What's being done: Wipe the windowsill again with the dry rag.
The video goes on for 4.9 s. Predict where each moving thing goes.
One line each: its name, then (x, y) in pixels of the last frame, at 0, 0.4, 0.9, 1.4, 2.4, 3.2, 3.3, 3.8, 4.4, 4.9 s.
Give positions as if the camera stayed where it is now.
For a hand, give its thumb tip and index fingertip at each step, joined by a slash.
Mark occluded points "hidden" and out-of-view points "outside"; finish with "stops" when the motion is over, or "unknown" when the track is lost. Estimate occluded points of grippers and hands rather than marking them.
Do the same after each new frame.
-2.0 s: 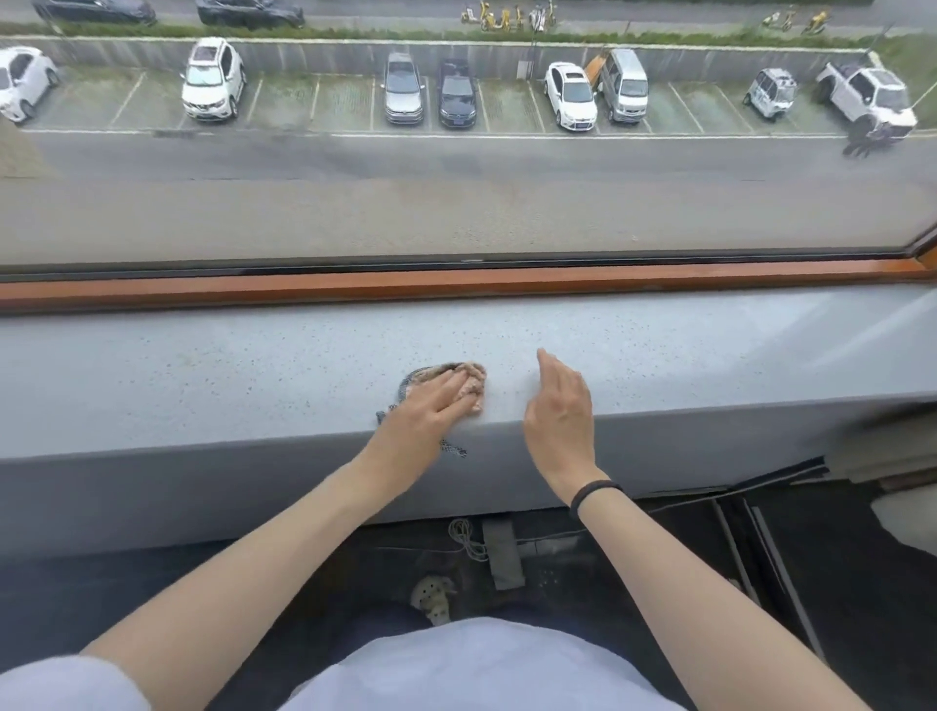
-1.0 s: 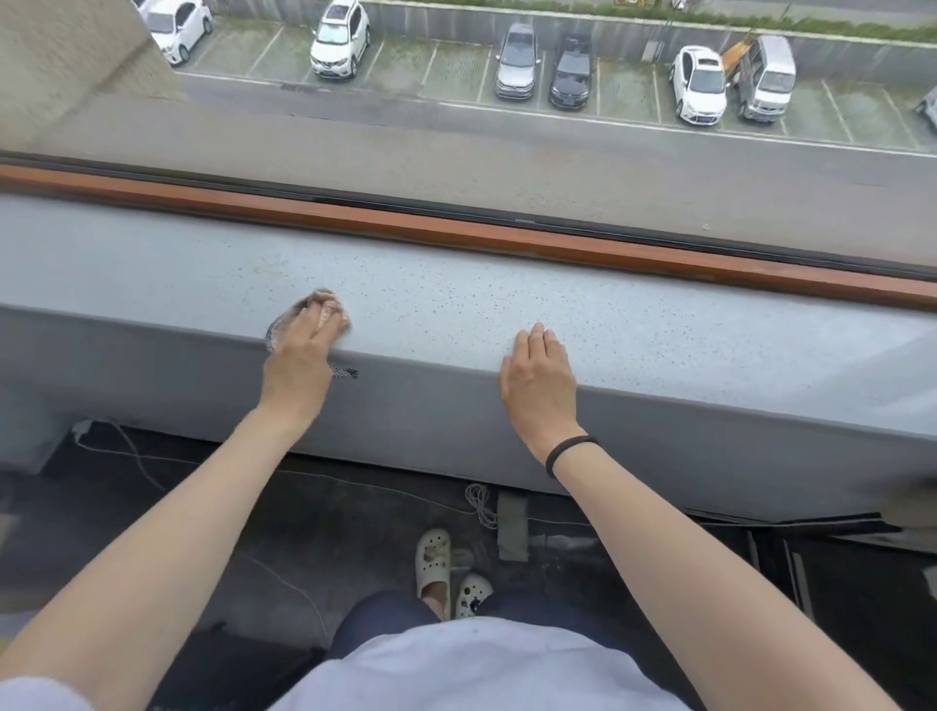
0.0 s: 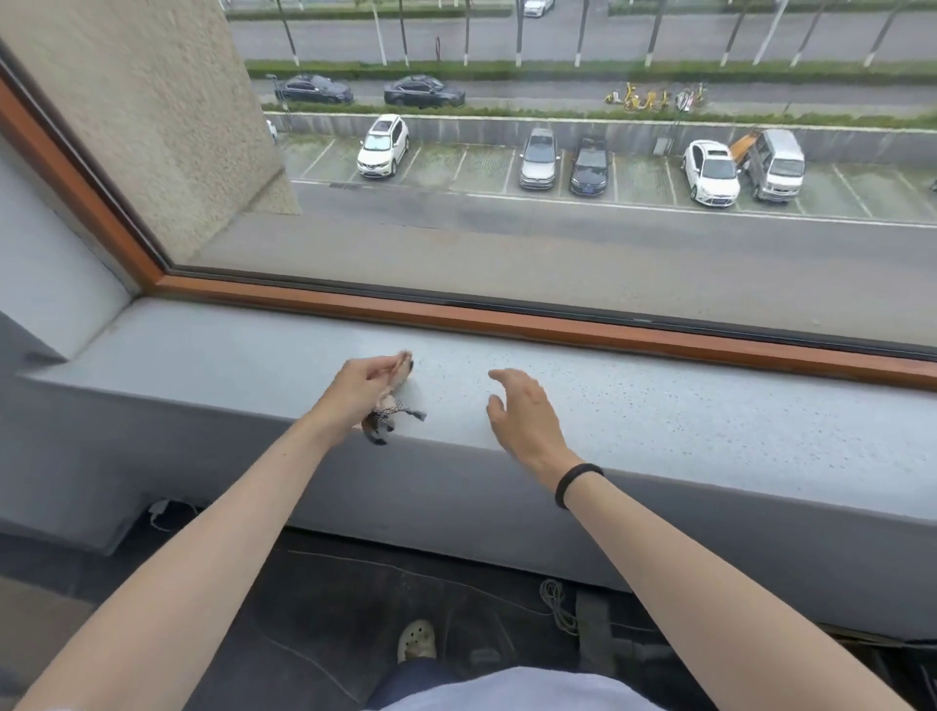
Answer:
beige rag with dark trim: (385, 399) (381, 364) (387, 348) (343, 317) (361, 311) (398, 320) (404, 322) (404, 370) (391, 354) (402, 371)
left hand: (395, 380)/(409, 366) (378, 331)/(406, 333) (384, 321)/(385, 320) (371, 267)/(367, 271) (350, 257)/(352, 263) (389, 353)/(404, 344) (367, 333)/(378, 316) (401, 386)/(404, 343) (413, 353)/(415, 337) (385, 386)/(409, 364)
right hand: (498, 394)/(492, 371) (418, 352)/(417, 337) (403, 315)/(406, 328) (390, 299)/(415, 296) (409, 325)/(421, 305) (417, 286)/(396, 312) (412, 320)/(411, 317) (468, 344)/(478, 345) (499, 386)/(510, 371) (493, 387)/(510, 370)

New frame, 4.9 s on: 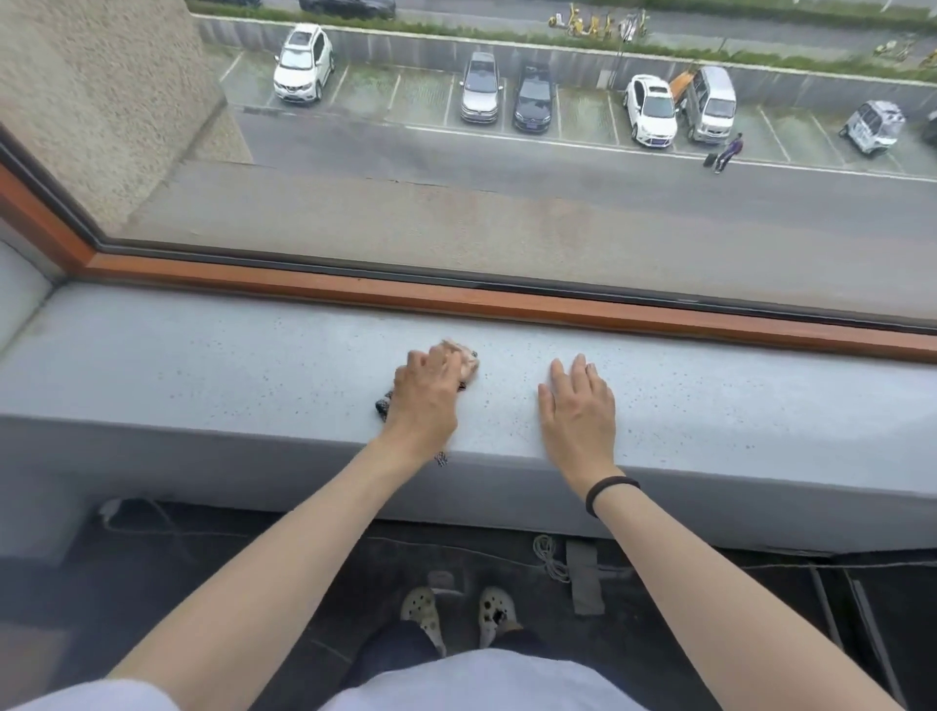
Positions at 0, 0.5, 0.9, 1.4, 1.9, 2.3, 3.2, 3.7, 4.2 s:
beige rag with dark trim: (439, 374) (403, 398) (408, 380) (428, 371) (417, 386) (424, 387) (343, 357) (390, 337) (442, 342)
left hand: (423, 393)/(445, 364) (390, 415)/(417, 374) (398, 386)/(427, 354) (420, 380)/(449, 359) (401, 398)/(437, 360) (407, 397)/(441, 373) (361, 340)/(369, 331) (381, 333)/(401, 323) (431, 344)/(460, 331)

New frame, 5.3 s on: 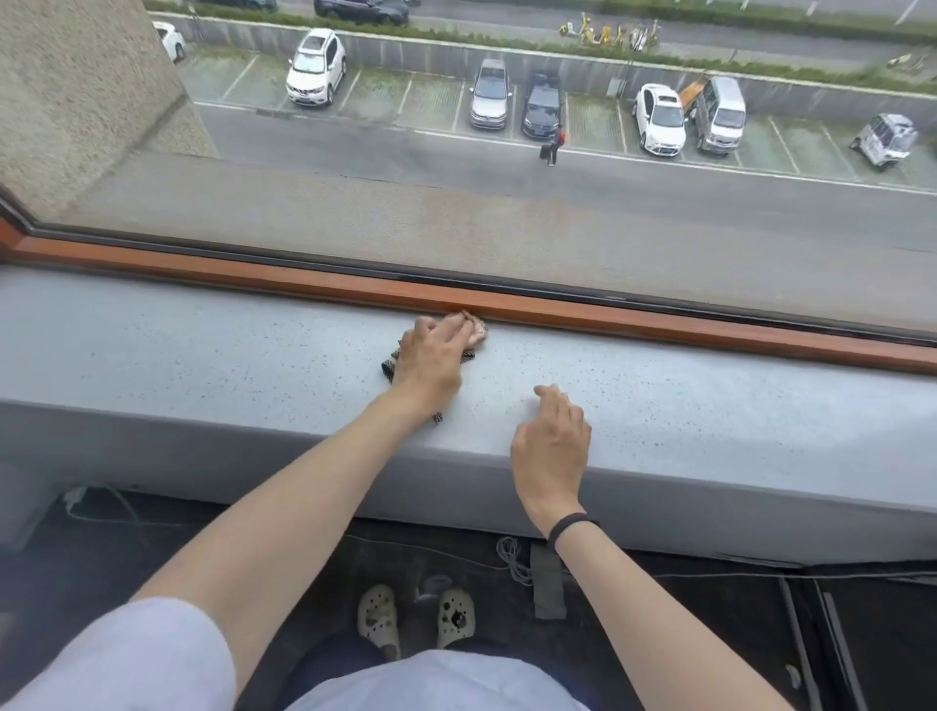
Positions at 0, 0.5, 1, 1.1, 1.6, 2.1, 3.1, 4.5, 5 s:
beige rag with dark trim: (445, 344) (376, 382) (317, 411) (376, 413) (307, 399) (211, 394) (94, 330) (180, 308) (198, 331)
left hand: (446, 343)/(470, 311) (379, 398)/(388, 363) (325, 417)/(324, 383) (386, 428)/(388, 394) (294, 423)/(324, 373) (185, 431)/(223, 388) (82, 331)/(113, 294) (173, 308)/(216, 290) (191, 329)/(226, 320)
right hand: (536, 424)/(537, 391) (539, 416)/(541, 386) (479, 420)/(471, 396) (460, 417)/(452, 391) (370, 392)/(362, 366) (269, 381)/(275, 360) (266, 382)/(278, 366) (247, 376)/(264, 362) (253, 382)/(265, 359)

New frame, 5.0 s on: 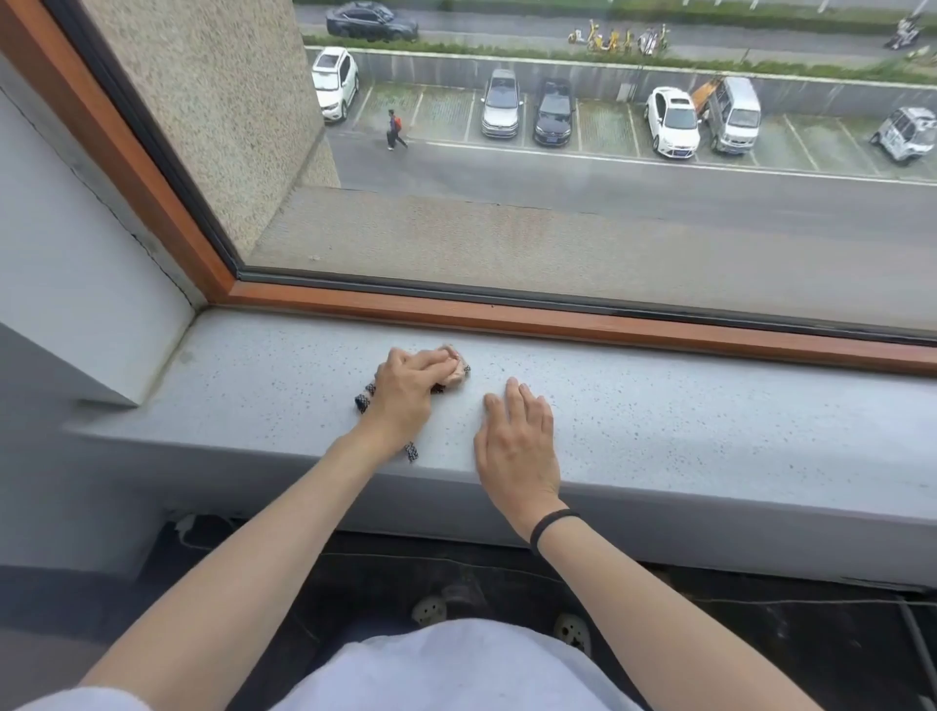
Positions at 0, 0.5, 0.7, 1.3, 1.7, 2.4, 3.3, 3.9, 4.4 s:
beige rag with dark trim: (427, 377) (431, 405) (340, 381) (358, 385) (466, 360) (518, 509) (472, 332) (498, 328) (612, 349)
left hand: (424, 376)/(451, 365) (412, 416)/(450, 395) (324, 393)/(363, 356) (351, 395)/(382, 357) (460, 362)/(493, 346) (501, 493)/(528, 527) (469, 335)/(500, 317) (492, 320)/(509, 297) (619, 328)/(632, 313)
right hand: (491, 428)/(496, 404) (493, 428)/(497, 406) (496, 431)/(500, 408) (494, 428)/(498, 410) (518, 446)/(515, 434) (607, 432)/(588, 410) (609, 413)/(594, 388) (658, 409)/(642, 383) (696, 412)/(678, 391)

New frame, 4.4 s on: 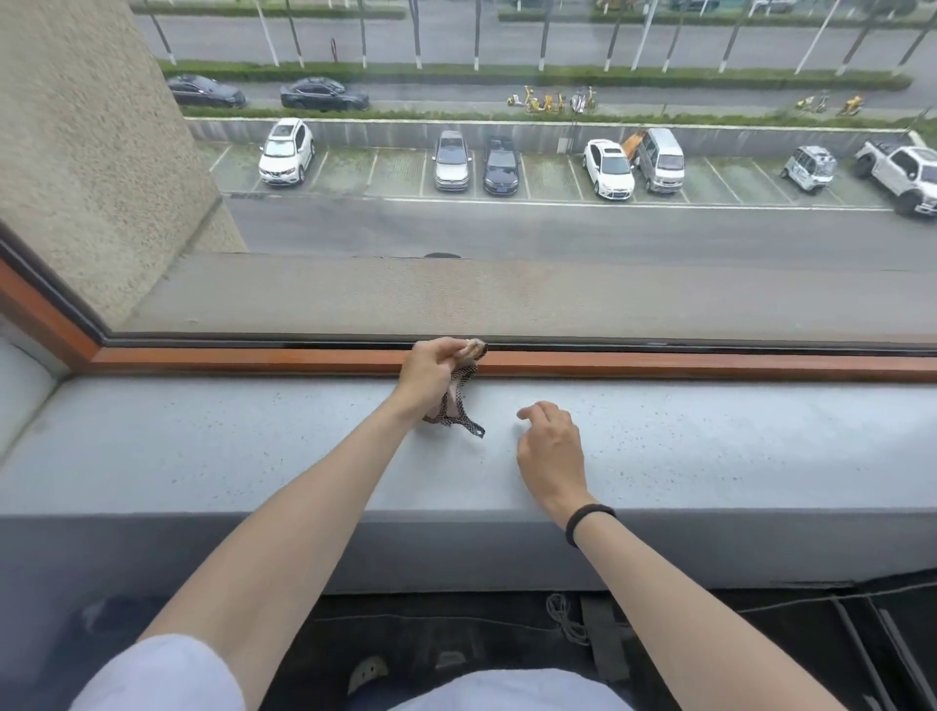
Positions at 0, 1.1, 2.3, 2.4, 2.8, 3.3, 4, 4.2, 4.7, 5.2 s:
beige rag with dark trim: (455, 381) (456, 421) (351, 427) (286, 429) (266, 433) (205, 441) outside (11, 471) (17, 485) (98, 440)
left hand: (458, 361)/(472, 347) (443, 410)/(472, 407) (348, 439)/(381, 411) (285, 432)/(316, 403) (266, 449)/(301, 416) (203, 451)/(235, 416) outside (14, 488)/(42, 434) (10, 497)/(49, 435) (91, 453)/(133, 406)
right hand: (534, 432)/(521, 414) (543, 461)/(531, 440) (425, 455)/(417, 432) (393, 450)/(386, 426) (314, 448)/(316, 428) (275, 440)/(287, 413) (126, 492)/(147, 446) (131, 496)/(151, 449) (116, 497)/(138, 450) (134, 479)/(160, 437)

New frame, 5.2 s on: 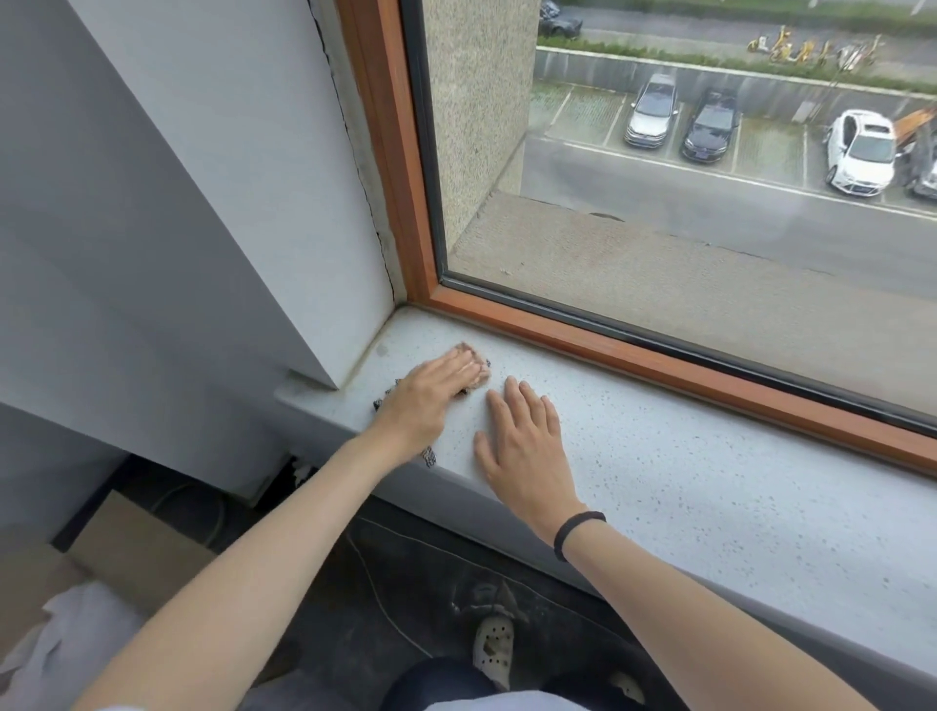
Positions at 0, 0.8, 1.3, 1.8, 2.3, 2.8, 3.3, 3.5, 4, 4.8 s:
beige rag with dark trim: (447, 377) (549, 385) (572, 381) (636, 385) (678, 409) (541, 417) (466, 395) (488, 414) (407, 393) (310, 379)
left hand: (439, 386)/(480, 354) (545, 400)/(574, 384) (581, 394)/(614, 373) (626, 385)/(674, 380) (687, 424)/(728, 400) (555, 426)/(566, 391) (468, 398)/(485, 365) (477, 419)/(518, 392) (387, 406)/(425, 378) (296, 399)/(339, 369)
right hand: (483, 429)/(497, 392) (594, 444)/(592, 415) (677, 459)/(679, 427) (736, 483)/(725, 476) (812, 524)/(790, 508) (734, 521)/(721, 491) (639, 470)/(631, 433) (578, 442)/(574, 407) (473, 427)/(498, 387) (464, 436)/(494, 389)

